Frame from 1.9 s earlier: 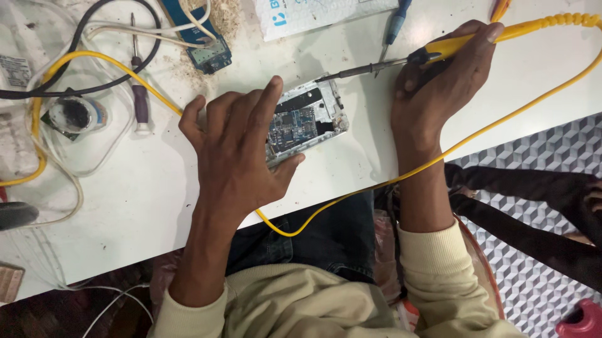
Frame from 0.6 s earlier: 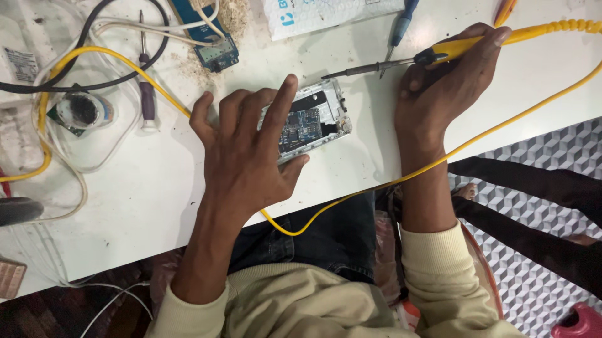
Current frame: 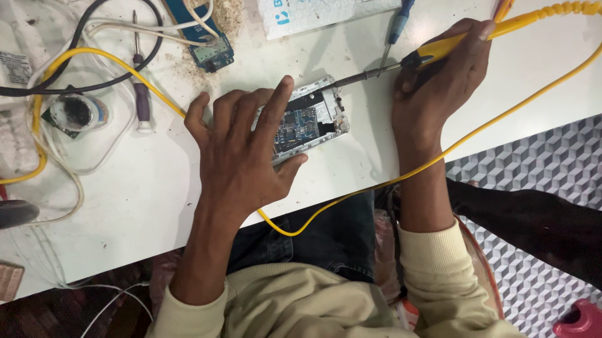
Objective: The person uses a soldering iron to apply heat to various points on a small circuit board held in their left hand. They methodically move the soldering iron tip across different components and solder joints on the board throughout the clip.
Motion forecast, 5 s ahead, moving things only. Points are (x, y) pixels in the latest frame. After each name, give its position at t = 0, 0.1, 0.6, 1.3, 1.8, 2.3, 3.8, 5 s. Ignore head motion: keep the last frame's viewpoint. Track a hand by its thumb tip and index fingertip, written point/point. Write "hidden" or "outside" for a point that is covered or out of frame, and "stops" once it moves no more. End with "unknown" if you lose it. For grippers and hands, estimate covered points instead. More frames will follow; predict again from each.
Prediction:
right hand: (495, 32)/(441, 45) (493, 31)/(442, 43) (486, 34)/(438, 45) (484, 32)/(440, 47) (494, 34)/(445, 45) (485, 34)/(440, 45) (480, 32)/(435, 45) (490, 31)/(443, 48)

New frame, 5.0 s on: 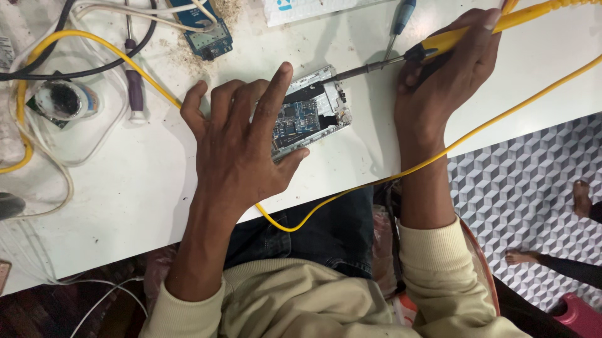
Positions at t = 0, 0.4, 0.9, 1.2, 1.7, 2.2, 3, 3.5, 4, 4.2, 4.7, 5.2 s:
yellow soldering iron: (439, 42) (437, 43) (436, 43) (442, 45) (435, 49) (435, 50) (436, 60) (437, 59) (436, 57) (437, 60) (437, 63) (435, 67)
left hand: (306, 153)/(285, 70) (306, 154)/(285, 69) (307, 153)/(283, 70) (306, 156)/(289, 102) (309, 143)/(285, 103) (293, 137)/(281, 111) stops
right hand: (501, 21)/(450, 39) (497, 23)/(449, 38) (495, 22)/(447, 39) (510, 17)/(452, 38) (499, 20)/(445, 38) (497, 24)/(446, 40) (487, 31)/(451, 59) (490, 30)/(450, 55) (486, 34)/(449, 56) (490, 38)/(454, 56) (491, 41)/(454, 61) (486, 45)/(453, 64)

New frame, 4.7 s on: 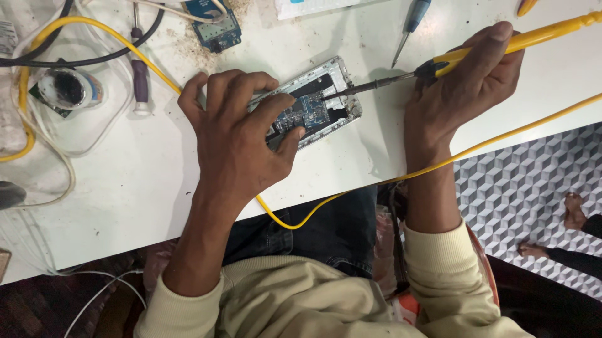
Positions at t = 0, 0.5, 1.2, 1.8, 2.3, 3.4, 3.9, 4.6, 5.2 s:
yellow soldering iron: (450, 60) (447, 64) (444, 65) (446, 55) (444, 54) (445, 51) (446, 51) (448, 50) (450, 47)
right hand: (507, 39)/(467, 59) (502, 42)/(466, 61) (503, 42)/(467, 59) (500, 30)/(459, 55) (495, 30)/(459, 51) (496, 15)/(457, 38) (494, 15)/(461, 34) (497, 12)/(463, 38) (502, 15)/(465, 40)

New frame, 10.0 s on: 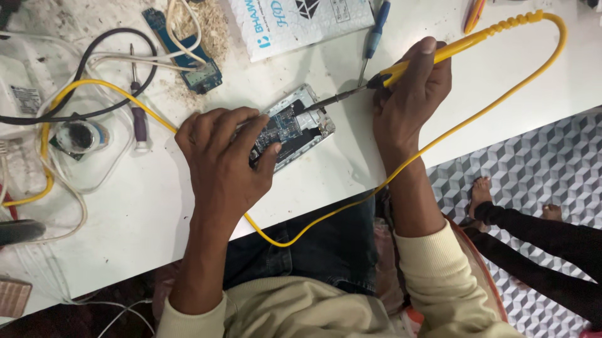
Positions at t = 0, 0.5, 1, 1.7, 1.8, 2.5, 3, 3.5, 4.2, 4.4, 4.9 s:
left hand: (278, 144)/(265, 120) (279, 145)/(265, 124) (280, 146)/(264, 124) (280, 145)/(263, 124) (279, 145)/(263, 123) (280, 155)/(266, 130) (284, 159)/(267, 136) stops
right hand: (435, 46)/(408, 63) (438, 46)/(409, 63) (441, 47)/(411, 64) (446, 51)/(413, 62) (447, 50)/(412, 66) (442, 49)/(411, 62) (443, 48)/(412, 61) (443, 46)/(413, 58) (446, 50)/(411, 64) stops

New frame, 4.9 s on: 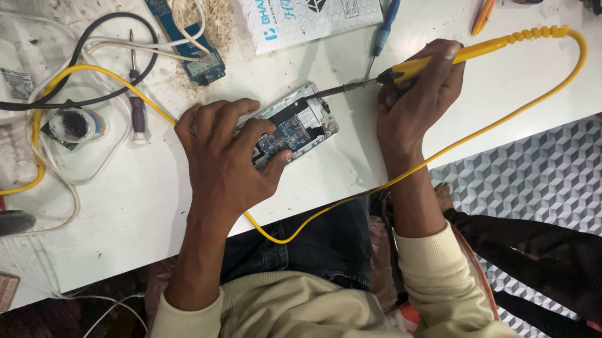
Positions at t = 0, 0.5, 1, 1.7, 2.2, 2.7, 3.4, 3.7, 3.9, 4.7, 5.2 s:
yellow soldering iron: (408, 69) (408, 69) (409, 70) (410, 70) (409, 71) (407, 84) (406, 84) (409, 84) (408, 86) stops
right hand: (456, 51)/(420, 62) (457, 50)/(418, 63) (457, 50)/(418, 63) (459, 53)/(420, 63) (460, 53)/(420, 65) (447, 75)/(429, 69) (447, 75)/(430, 67) (451, 75)/(429, 69) (449, 76)/(430, 67) (450, 82)/(424, 75) (449, 82)/(427, 70)

